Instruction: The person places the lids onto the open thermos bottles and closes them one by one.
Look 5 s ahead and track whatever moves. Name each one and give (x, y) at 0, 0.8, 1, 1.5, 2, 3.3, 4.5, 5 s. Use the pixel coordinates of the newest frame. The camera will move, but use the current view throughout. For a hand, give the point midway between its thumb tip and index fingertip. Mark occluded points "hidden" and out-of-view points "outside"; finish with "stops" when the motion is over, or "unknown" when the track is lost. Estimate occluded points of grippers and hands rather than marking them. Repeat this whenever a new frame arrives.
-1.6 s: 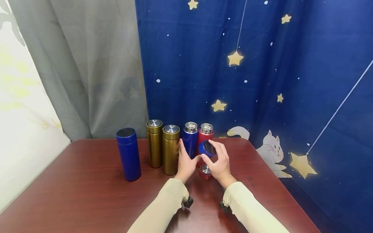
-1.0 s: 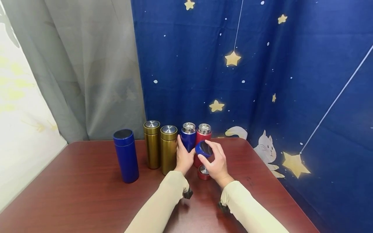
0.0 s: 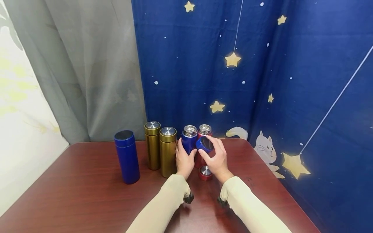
blue thermos bottle: (189, 147) (190, 151) (191, 152) (191, 154) (191, 155) (191, 162) (187, 163) (187, 164)
blue thermos lid: (205, 145) (204, 142) (203, 141) (203, 139) (201, 137) (192, 137) (188, 140) (188, 141)

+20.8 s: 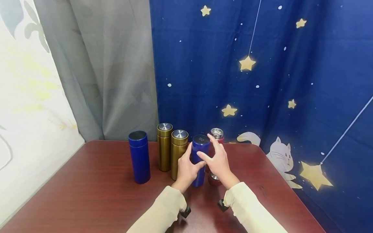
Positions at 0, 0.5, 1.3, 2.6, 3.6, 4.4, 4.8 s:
blue thermos bottle: (199, 164) (199, 162) (199, 159) (199, 153) (200, 151) stops
blue thermos lid: (201, 141) (201, 140) (200, 137) (200, 133) (201, 131) stops
left hand: (196, 152) (196, 150) (195, 147) (196, 142) (196, 140) (195, 139) (195, 144)
right hand: (200, 143) (204, 150) (207, 166) (206, 177) (210, 180) (210, 184) (211, 181)

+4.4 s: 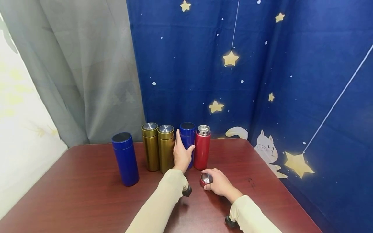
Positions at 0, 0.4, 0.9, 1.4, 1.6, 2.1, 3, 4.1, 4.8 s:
red thermos lid with steel top: (206, 180) (209, 178) (214, 170) (217, 166) (218, 165) (220, 163) (222, 161) stops
red thermos bottle: (202, 148) (202, 148) (202, 148) (202, 148) (202, 148) (202, 146) (204, 148) (207, 152) (207, 157)
left hand: (183, 137) (183, 142) (186, 147) (190, 150) (192, 151) (199, 149) (200, 148) (203, 148) (203, 151)
right hand: (200, 181) (201, 178) (205, 168) (208, 164) (210, 162) (212, 160) (215, 158) (218, 156) (219, 155)

